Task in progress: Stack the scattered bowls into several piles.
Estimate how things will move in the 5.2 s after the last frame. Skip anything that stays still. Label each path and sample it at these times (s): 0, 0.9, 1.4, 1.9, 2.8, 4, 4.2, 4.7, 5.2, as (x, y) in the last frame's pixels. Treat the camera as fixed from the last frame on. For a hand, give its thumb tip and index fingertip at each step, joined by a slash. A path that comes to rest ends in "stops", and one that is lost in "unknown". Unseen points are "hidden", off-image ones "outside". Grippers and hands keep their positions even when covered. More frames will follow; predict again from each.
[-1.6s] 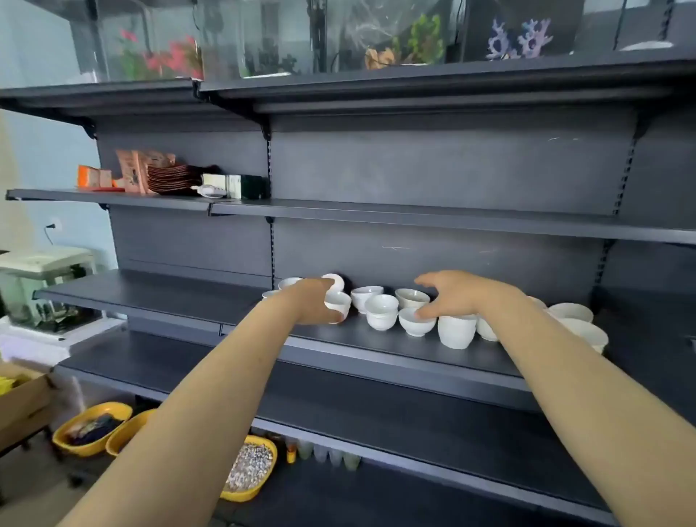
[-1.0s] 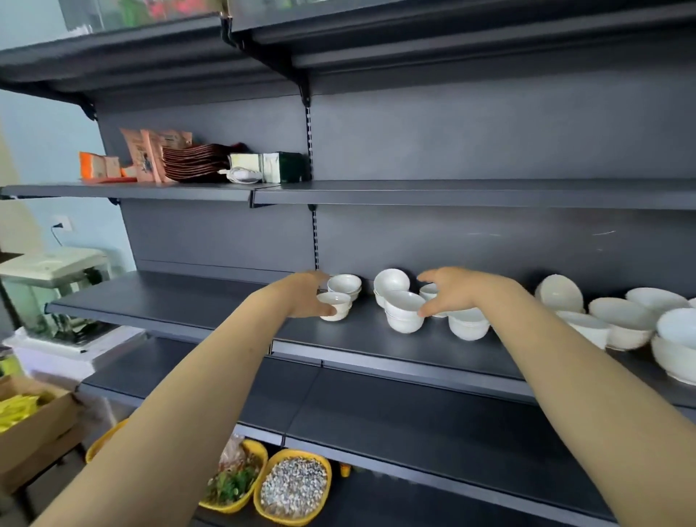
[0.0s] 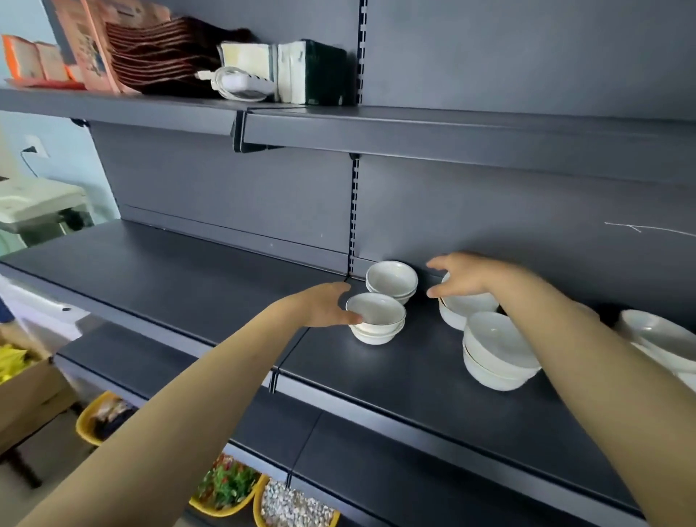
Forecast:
small white dish with a dark rim: (391, 278) (391, 278) (393, 279) (392, 280) (372, 284) (380, 305) stops
left hand: (363, 317)/(349, 281) (375, 276)/(376, 272) (375, 268)/(374, 272) (372, 265)/(374, 268) (354, 272)/(355, 274) (343, 329)/(359, 303) (361, 338)/(365, 301) stops
right hand: (425, 291)/(428, 263) (402, 303)/(417, 288) (395, 305)/(399, 303) (399, 312)/(400, 311) (406, 316)/(402, 311) (393, 302)/(396, 309) (392, 302)/(392, 308) (393, 310)/(399, 311) (394, 307)/(400, 308)

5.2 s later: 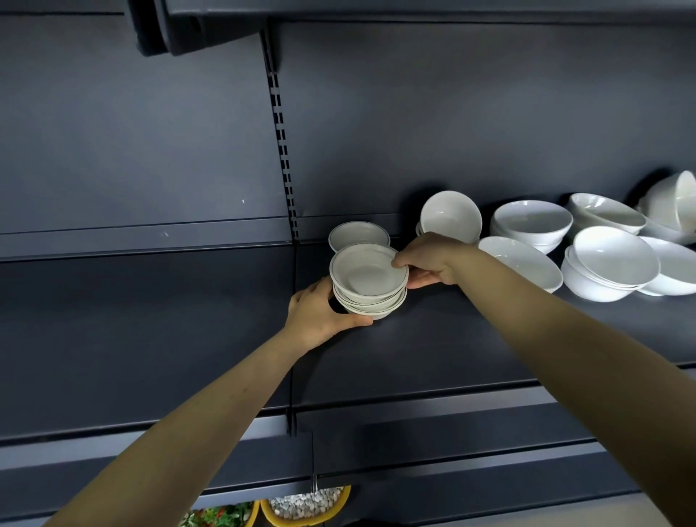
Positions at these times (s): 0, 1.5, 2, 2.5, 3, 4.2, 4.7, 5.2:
small white dish with a dark rim: (369, 273) (360, 214) (359, 217) (357, 241) stops
stack of small white dishes: (370, 301) (361, 242) (359, 244) (357, 271) stops
left hand: (374, 315)/(350, 275) (359, 258)/(350, 224) (358, 258)/(347, 222) (351, 290)/(339, 243) (358, 292)/(341, 246) (357, 283)/(342, 244) (362, 284)/(346, 242) (360, 293)/(346, 246)
right hand: (393, 267)/(393, 265) (382, 201)/(383, 206) (379, 210)/(375, 209) (378, 225)/(376, 230) (340, 268)/(343, 196) (346, 270)/(333, 203) (350, 268)/(344, 202) (345, 268)/(343, 203)

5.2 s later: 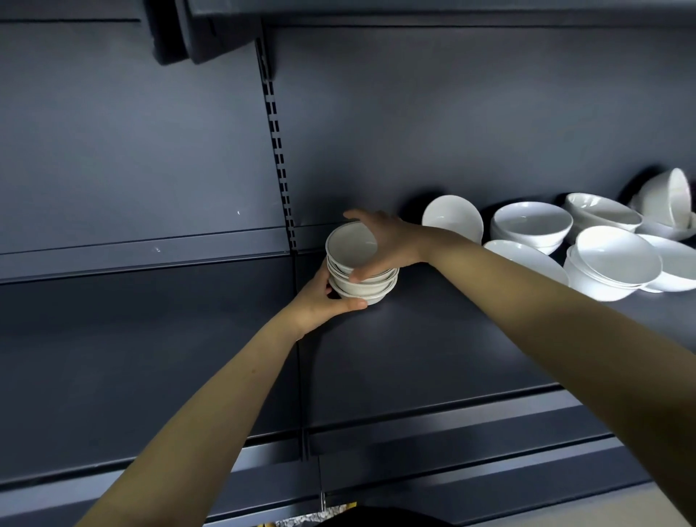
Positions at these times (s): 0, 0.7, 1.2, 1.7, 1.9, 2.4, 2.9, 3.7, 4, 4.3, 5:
small white dish with a dark rim: (356, 249) (365, 230) (362, 222) stops
stack of small white dishes: (361, 281) (364, 259) (361, 250) stops
white flared bowl: (452, 219) (452, 219) (452, 219) (452, 219) (452, 219) (454, 224) (461, 217) (398, 289) (379, 304) (370, 303) (358, 303)
white round footed bowl: (527, 263) (527, 263) (527, 263) (527, 263) (527, 263) (529, 268) (525, 268) (518, 269) (516, 269) (493, 254) (448, 288)
left hand: (366, 304)/(348, 255) (365, 279)/(344, 241) (367, 266)/(341, 234) (415, 293)/(397, 283) (450, 260)/(414, 254) (443, 225)/(424, 224) (428, 207)/(427, 216) (359, 284)/(364, 288) (345, 295)/(347, 303) (339, 294)/(338, 302) (329, 293)/(326, 304)
right hand: (350, 279)/(344, 211) (364, 226)/(380, 201) (391, 205)/(387, 213) (500, 229)/(492, 217) (522, 254)/(509, 225) (548, 298)/(505, 235) (546, 298)/(505, 245) (529, 302)/(506, 231) (522, 303)/(508, 237) (495, 286)/(492, 219) (464, 323)/(444, 251)

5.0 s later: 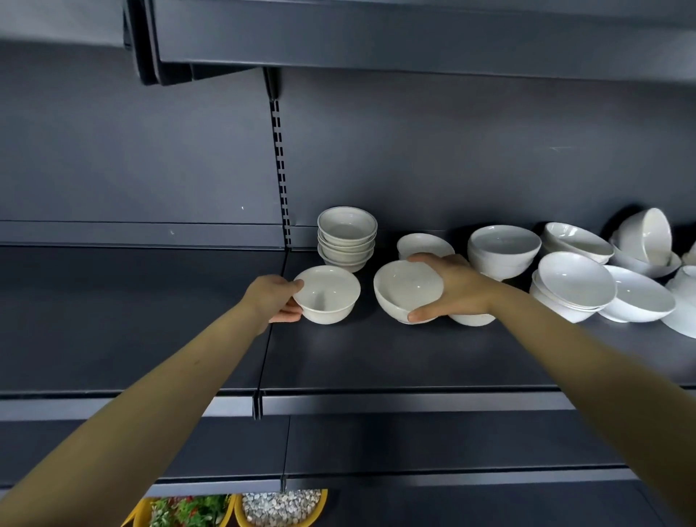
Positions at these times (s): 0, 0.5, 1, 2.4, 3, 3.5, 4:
white flared bowl: (326, 293) (337, 288) (339, 284) (340, 297) (342, 301) stops
white flared bowl: (424, 249) (424, 249) (425, 252) (345, 270) (340, 280) (342, 286) (342, 286)
white round footed bowl: (410, 290) (420, 299) (421, 302) (421, 302) (421, 302) (421, 302) (418, 297)
white flared bowl: (474, 314) (474, 314) (474, 314) (474, 314) (474, 314) (474, 314) (494, 293)
left hand: (303, 282)/(300, 291) (313, 276)/(310, 288) (350, 316)/(323, 278) (345, 314)/(317, 289) (347, 316)/(323, 287) (374, 365)/(359, 323) (435, 324)/(390, 287)
right hand: (411, 318)/(408, 257) (426, 324)/(416, 261) (404, 255)/(419, 220) (320, 284)/(321, 240) (313, 294)/(319, 266) (404, 267)/(405, 252) (484, 314)/(466, 260)

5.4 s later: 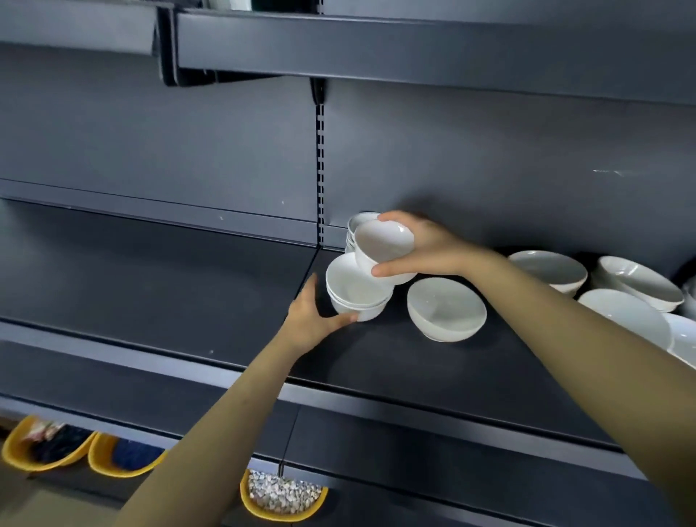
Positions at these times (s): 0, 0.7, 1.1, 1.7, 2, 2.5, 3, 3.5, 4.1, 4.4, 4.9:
white round footed bowl: (446, 309) (446, 309) (446, 309) (446, 309) (446, 309) (461, 291) (457, 274) (454, 280) (454, 274) stops
white flared bowl: (386, 251) (358, 265) stops
white round footed bowl: (549, 269) (549, 269) (549, 269) (549, 269) (534, 275) (534, 275) (510, 241) (453, 260) stops
white round footed bowl: (539, 292) (539, 292) (539, 292) (539, 292) (539, 292) (539, 292) (539, 292) (539, 292) (539, 292) (533, 281) (518, 226)
left hand: (362, 315)/(317, 275) (353, 299)/(333, 266) (356, 312)/(336, 279) (357, 342)/(339, 317) (435, 359)/(394, 301) (465, 315)/(423, 272) (464, 297)/(420, 260) (462, 290)/(422, 254) (460, 284)/(422, 247) stops
right hand: (374, 270)/(376, 217) (338, 280)/(354, 233) (334, 284)/(349, 240) (397, 276)/(413, 256) (495, 272)/(519, 247) (514, 287)/(534, 238) (497, 248)/(513, 213) (438, 272)/(454, 237) (518, 274)/(539, 239) (504, 294)/(521, 249) (494, 232)/(510, 197)

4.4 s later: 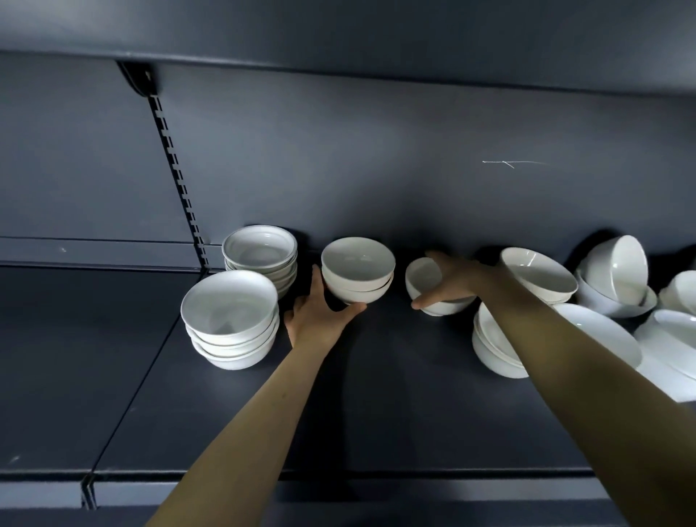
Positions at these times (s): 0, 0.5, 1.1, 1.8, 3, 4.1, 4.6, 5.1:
white round footed bowl: (439, 286) (412, 231) (357, 251) stops
white ceramic bowl: (501, 330) (501, 330) (501, 330) (501, 330) (461, 322) (433, 328) (430, 332) (433, 356)
white ceramic bowl: (499, 360) (499, 360) (499, 360) (499, 360) (457, 351) (360, 334) (355, 335) (431, 319)
left hand: (361, 300)/(312, 262) (359, 299)/(317, 263) (358, 298)/(321, 263) (393, 327)/(365, 303) (478, 366)/(426, 321) (368, 367)/(331, 309) (362, 365)/(322, 309) (430, 352)/(418, 295)
right hand: (408, 307)/(426, 250) (384, 243)/(402, 198) (330, 269)/(349, 219) (434, 257)/(449, 238) (427, 347)/(434, 284) (410, 344)/(417, 285) (424, 371)/(451, 314) (424, 387)/(430, 321)

